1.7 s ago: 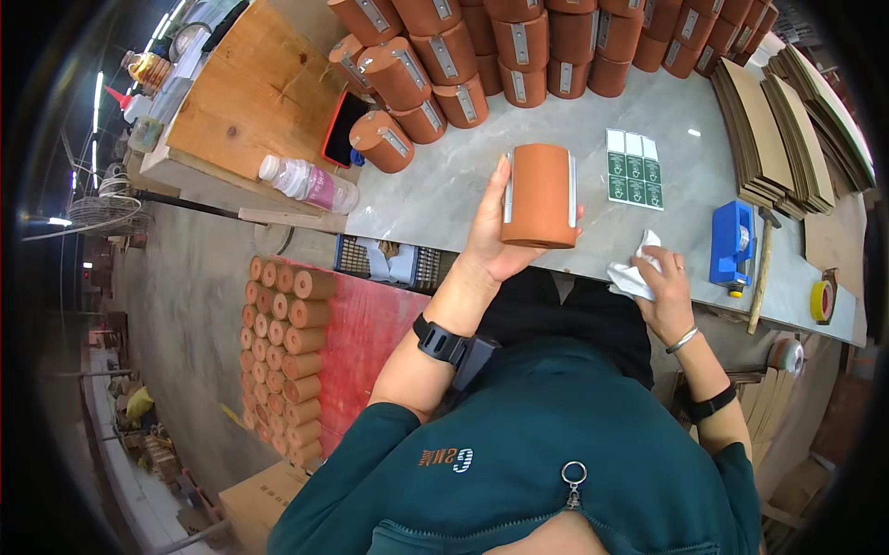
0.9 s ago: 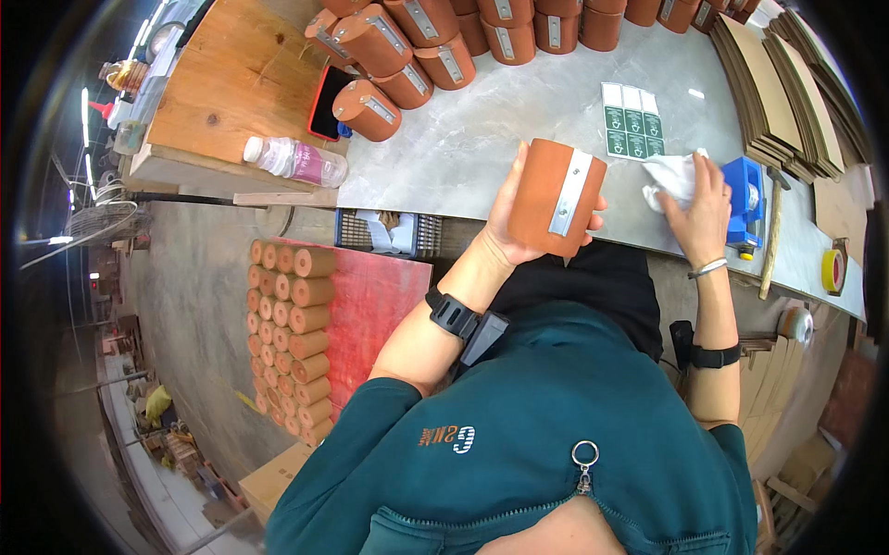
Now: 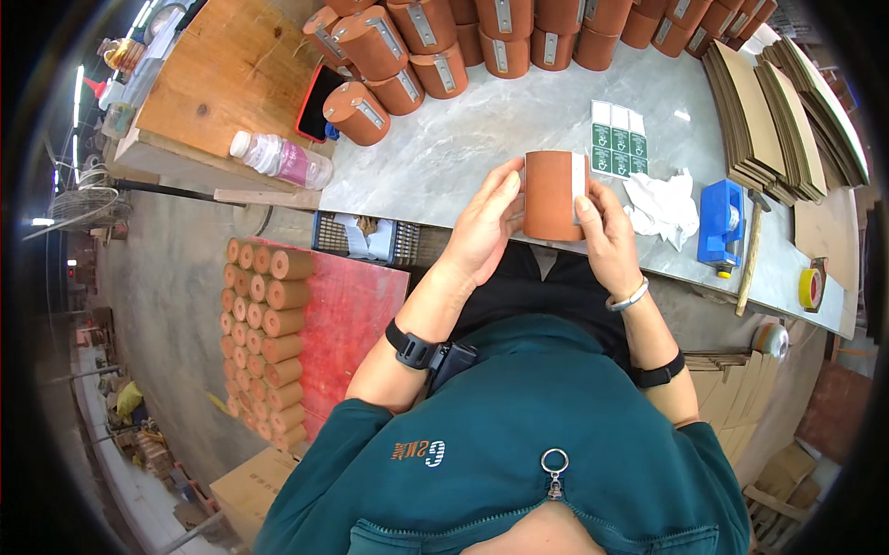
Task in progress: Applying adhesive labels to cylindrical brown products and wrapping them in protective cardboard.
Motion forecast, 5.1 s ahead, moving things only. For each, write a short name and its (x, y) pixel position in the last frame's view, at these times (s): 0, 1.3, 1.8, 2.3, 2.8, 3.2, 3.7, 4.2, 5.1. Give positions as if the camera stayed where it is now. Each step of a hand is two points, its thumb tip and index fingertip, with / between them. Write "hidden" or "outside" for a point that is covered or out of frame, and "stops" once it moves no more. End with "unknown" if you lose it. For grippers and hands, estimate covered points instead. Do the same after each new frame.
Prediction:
brown cylinder with metal strips: (556, 196) (539, 181) (544, 176) (543, 173) (548, 163) stops
sheet of green labels: (620, 140) (620, 140) (620, 140) (620, 140) (620, 140) (620, 140) (612, 142) (612, 137) (498, 147)
left hand: (510, 171)/(531, 162) (502, 177)/(517, 157) (357, 152)/(321, 151) (401, 158)/(358, 145) (514, 214)/(497, 161) (519, 219)/(493, 163) (511, 213)/(491, 160) (486, 209)/(460, 161) (492, 165)/(499, 148)
right hand: (579, 199)/(578, 178) (547, 209)/(572, 152) (552, 207)/(589, 151) (540, 211)/(576, 158) (628, 222)/(650, 175) (753, 181)/(766, 161) (621, 156)/(644, 138) (615, 149)/(638, 128) (539, 178)/(570, 110)

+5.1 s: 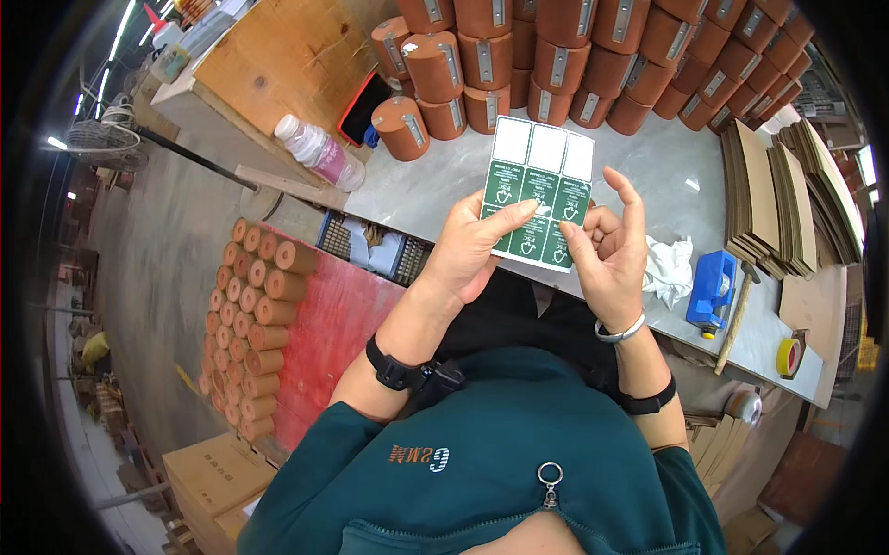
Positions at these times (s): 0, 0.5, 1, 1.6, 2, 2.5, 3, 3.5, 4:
sheet of green labels: (538, 191) (521, 209) (514, 212) (521, 214) (499, 170) (519, 158) (522, 166) stops
green adhesive label: (572, 201) (559, 209) (543, 219) (551, 232) (640, 190) (632, 207) (558, 213) (563, 239) (628, 255)
left hand: (529, 206)/(535, 192) (533, 232)/(539, 208) (538, 229)/(540, 227) (529, 234)/(539, 222) (501, 165)/(509, 162) (504, 156)/(489, 125) (552, 215)/(552, 232) (556, 234)/(557, 248) (574, 255)/(546, 186)
right hand: (565, 225)/(603, 171) (560, 246)/(570, 227) (558, 251)/(560, 240) (564, 238)/(568, 233) (658, 200)/(653, 198) (646, 214)/(646, 213) (559, 235)/(566, 233) (580, 234)/(585, 241) (638, 251)/(636, 263)

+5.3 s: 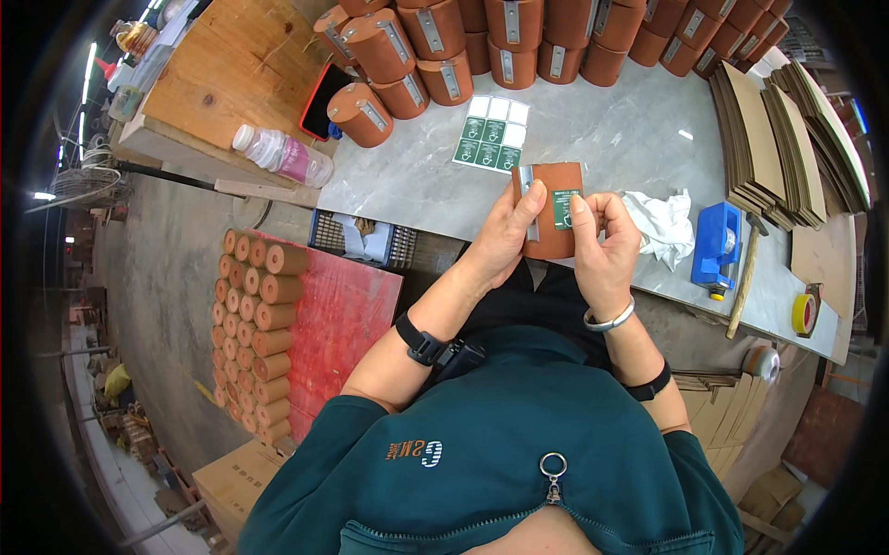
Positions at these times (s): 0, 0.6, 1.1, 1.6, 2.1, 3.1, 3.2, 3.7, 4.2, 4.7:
brown cylinder with metal strips: (549, 210) (550, 210) (602, 248) (530, 227) (514, 226) (520, 227) (516, 226) (583, 195) (589, 201) (582, 200)
green adhesive label: (565, 210) (558, 212) (593, 245) (543, 211) (533, 204) (502, 222) (510, 228) hidden hidden hidden
cardboard wrapping strip: (753, 128) (753, 128) (753, 128) (750, 121) (760, 118) (566, 209) (563, 212) (561, 239) stops
left hand: (535, 179)/(556, 176) (548, 187)/(544, 162) (601, 252)/(607, 216) (532, 218)/(547, 202) (520, 222)/(535, 187) (497, 228)/(528, 217) (511, 236)/(520, 204) (558, 227)/(570, 162) (562, 232)/(579, 168) (585, 201)/(578, 170)
right hand: (575, 199)/(578, 214) (570, 205)/(589, 191) (606, 207)/(608, 212) (747, 156)/(766, 156) (766, 140)/(785, 148) (589, 306)/(583, 255) (590, 305)/(580, 260) (586, 305)/(579, 263) (586, 306)/(578, 263) (604, 278)/(600, 260)

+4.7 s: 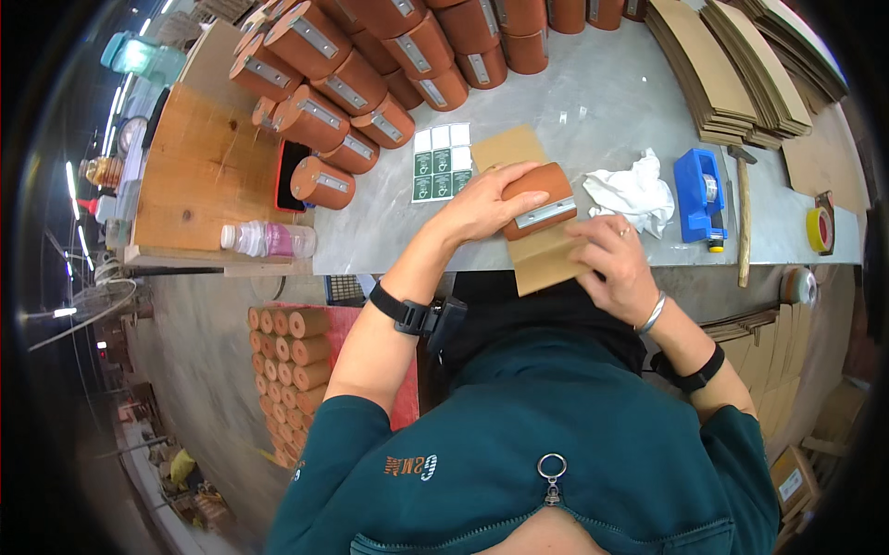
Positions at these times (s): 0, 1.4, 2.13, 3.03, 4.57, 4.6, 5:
brown cylinder with metal strips: (538, 201) (532, 205) (534, 219) (527, 192) (531, 218) stops
cardboard wrapping strip: (536, 247) (515, 198) (500, 197) (509, 196) (523, 248) (525, 247) (518, 266)
left hand: (544, 199)/(534, 168) (514, 182)/(530, 183) (519, 180)/(532, 186) (519, 196)/(521, 186) (546, 251)/(511, 183) (546, 250)/(512, 183) (542, 255)/(518, 189)
right hand: (587, 268)/(574, 254) (553, 170)/(553, 166) (534, 258)/(522, 203) (505, 167)/(524, 177) (520, 252)/(533, 183) (520, 250)/(533, 182) (537, 273)/(539, 194)

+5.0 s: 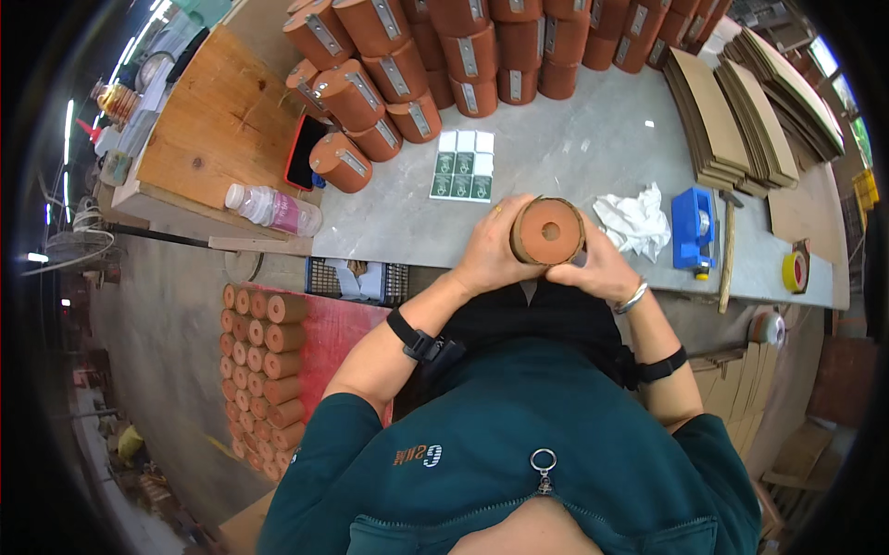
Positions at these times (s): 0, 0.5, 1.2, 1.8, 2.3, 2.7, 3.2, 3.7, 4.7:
brown cylinder with metal strips: (547, 232) (545, 241) (629, 210) (692, 205) (692, 202) (692, 203) (685, 213) (657, 230) (605, 245)
cardboard wrapping strip: (545, 264) (547, 242) (637, 210) (700, 206) (700, 204) (699, 205) (691, 215) (661, 232) (604, 254)
piece of clear tape: hidden hidden hidden hidden (698, 265) (680, 267) (695, 236) (654, 240) hidden
left hand: (550, 263)/(538, 200) (532, 252)/(571, 242) (643, 227)/(638, 196) (701, 215)/(696, 195) (700, 214)/(697, 195) (700, 216)/(698, 194) (689, 239)/(688, 198) (661, 260)/(662, 214) (600, 268)/(614, 212)
right hand: (547, 278)/(554, 207) (565, 256)/(567, 210) (652, 259)/(690, 225) (688, 240)/(682, 251) (697, 273)/(688, 287) (680, 271)/(677, 286) (697, 242)/(701, 256) (656, 238)/(667, 260) (600, 268)/(621, 218)

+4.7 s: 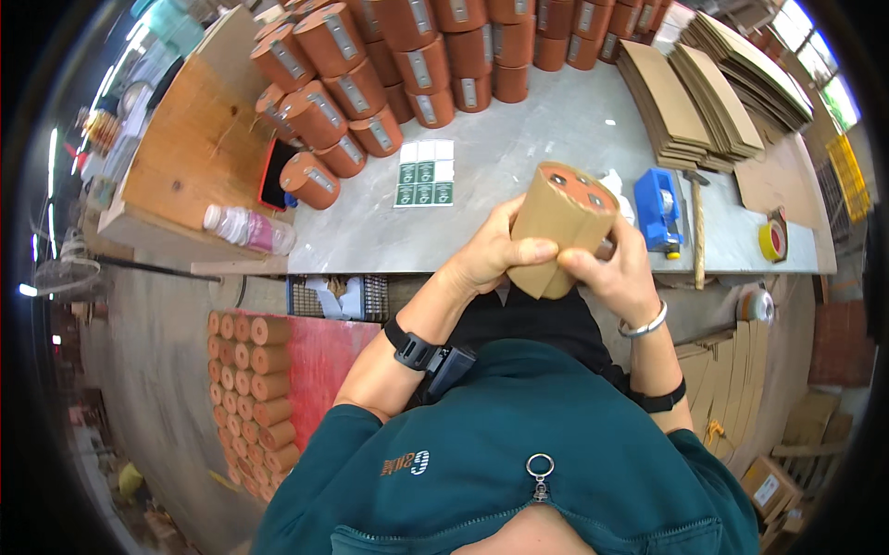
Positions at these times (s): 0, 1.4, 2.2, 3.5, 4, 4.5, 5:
brown cylinder with metal strips: (561, 229) (348, 487) (331, 495) (322, 497) hidden hidden hidden
white cloth: (617, 194) (617, 194) (617, 194) (617, 194) (582, 222) (581, 211) (561, 220)
cardboard wrapping strip: (558, 236) (358, 486) (337, 491) (327, 493) hidden hidden hidden
left hand: (554, 247)/(569, 198) (333, 501)/(337, 488) (328, 515)/(334, 500) (330, 496)/(339, 487) (346, 325)/(358, 327) (321, 137)/(303, 134) (309, 53)/(266, 55)
right hand: (557, 250)/(576, 202) (508, 223)/(512, 211) (531, 182)/(536, 174) (511, 221)/(512, 218) (582, 207)/(586, 188) (586, 222)/(596, 204) (586, 214)/(591, 202)

